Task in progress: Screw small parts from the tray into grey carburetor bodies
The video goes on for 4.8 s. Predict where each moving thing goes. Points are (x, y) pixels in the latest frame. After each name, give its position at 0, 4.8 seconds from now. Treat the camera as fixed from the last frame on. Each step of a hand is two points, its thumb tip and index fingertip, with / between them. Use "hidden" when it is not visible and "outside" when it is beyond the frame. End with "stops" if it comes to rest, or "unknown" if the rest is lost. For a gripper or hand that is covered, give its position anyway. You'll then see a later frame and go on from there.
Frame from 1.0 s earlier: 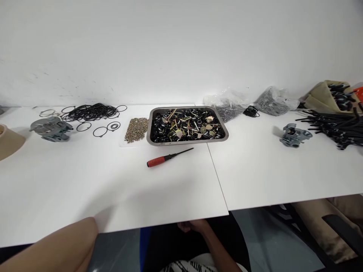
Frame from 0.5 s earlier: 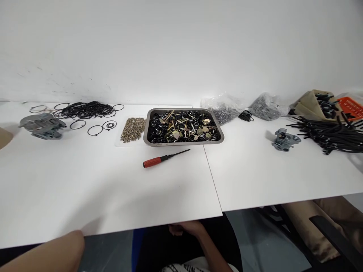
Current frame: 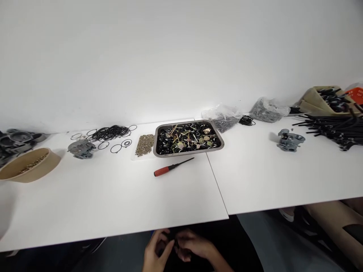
right hand: (176, 239)/(178, 248) (210, 132)/(206, 135)

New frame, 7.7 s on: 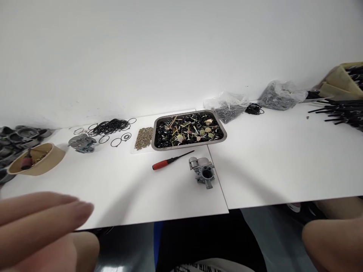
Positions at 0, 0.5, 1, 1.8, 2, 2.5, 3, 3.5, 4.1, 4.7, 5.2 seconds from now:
metal shaft with black lever: hidden hidden hidden hidden (169, 140) (168, 139) (152, 136) (154, 137) (163, 139) (163, 164) (178, 175)

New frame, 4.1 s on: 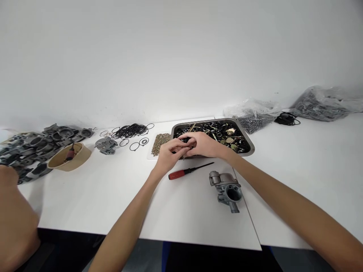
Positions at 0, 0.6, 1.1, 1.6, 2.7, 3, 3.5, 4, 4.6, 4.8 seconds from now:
red-handled screwdriver: (187, 172) (187, 172) (187, 172) (187, 172) (187, 172) (187, 172) (187, 172) (187, 172) (160, 142) (149, 145)
metal shaft with black lever: (183, 147) (182, 175) (197, 189) (208, 193) (209, 193) (209, 193) (211, 193) (208, 195) stops
left hand: (188, 148)/(188, 146) (182, 173)/(177, 171) (199, 184)/(192, 187) (208, 194)/(210, 195) (209, 195)/(207, 190) (208, 195)/(209, 192) (212, 202)/(213, 192) (183, 176)/(183, 167) (158, 126)/(159, 131) (143, 127)/(145, 132)
right hand: (185, 156)/(176, 140) (206, 171)/(203, 177) (204, 161)/(207, 181) (203, 160)/(206, 180) (202, 160)/(205, 180) (202, 160)/(205, 180) (205, 157)/(206, 178) (202, 160)/(205, 182) stops

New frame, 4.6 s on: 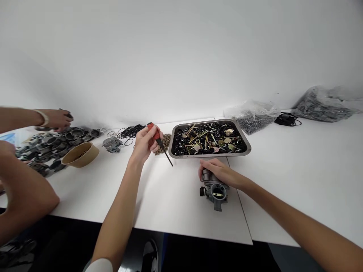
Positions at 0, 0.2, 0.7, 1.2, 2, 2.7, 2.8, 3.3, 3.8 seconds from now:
red-handled screwdriver: (159, 142) (150, 144) (144, 142) (146, 143) (147, 138) (173, 150) (174, 150) (172, 149) (170, 148)
small screw: hidden hidden hidden hidden (180, 147) (193, 167) (195, 168) (191, 172) (191, 172)
left hand: (157, 127)/(159, 132) (144, 128)/(146, 133) (136, 130)/(138, 135) (138, 130)/(140, 135) (132, 128)/(138, 132) (167, 137)/(170, 140) (168, 137)/(171, 141) (163, 136)/(168, 140) (156, 133)/(164, 139)
right hand: (198, 159)/(201, 179) (198, 160)/(201, 179) (196, 161)/(201, 180) (197, 162)/(201, 179) (199, 162)/(196, 164) (205, 151)/(206, 162) (205, 151)/(206, 162) (205, 153)/(206, 164) (199, 166)/(196, 163)

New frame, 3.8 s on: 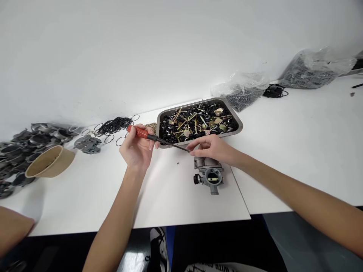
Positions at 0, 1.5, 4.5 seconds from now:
grey carburetor body: (209, 173) (209, 172) (215, 182)
red-handled screwdriver: (154, 138) (164, 109) hidden
left hand: (133, 123)/(144, 128) (134, 63)/(155, 82) unknown
right hand: (190, 154)/(187, 150) (224, 190)/(189, 164) (218, 197)/(194, 177)

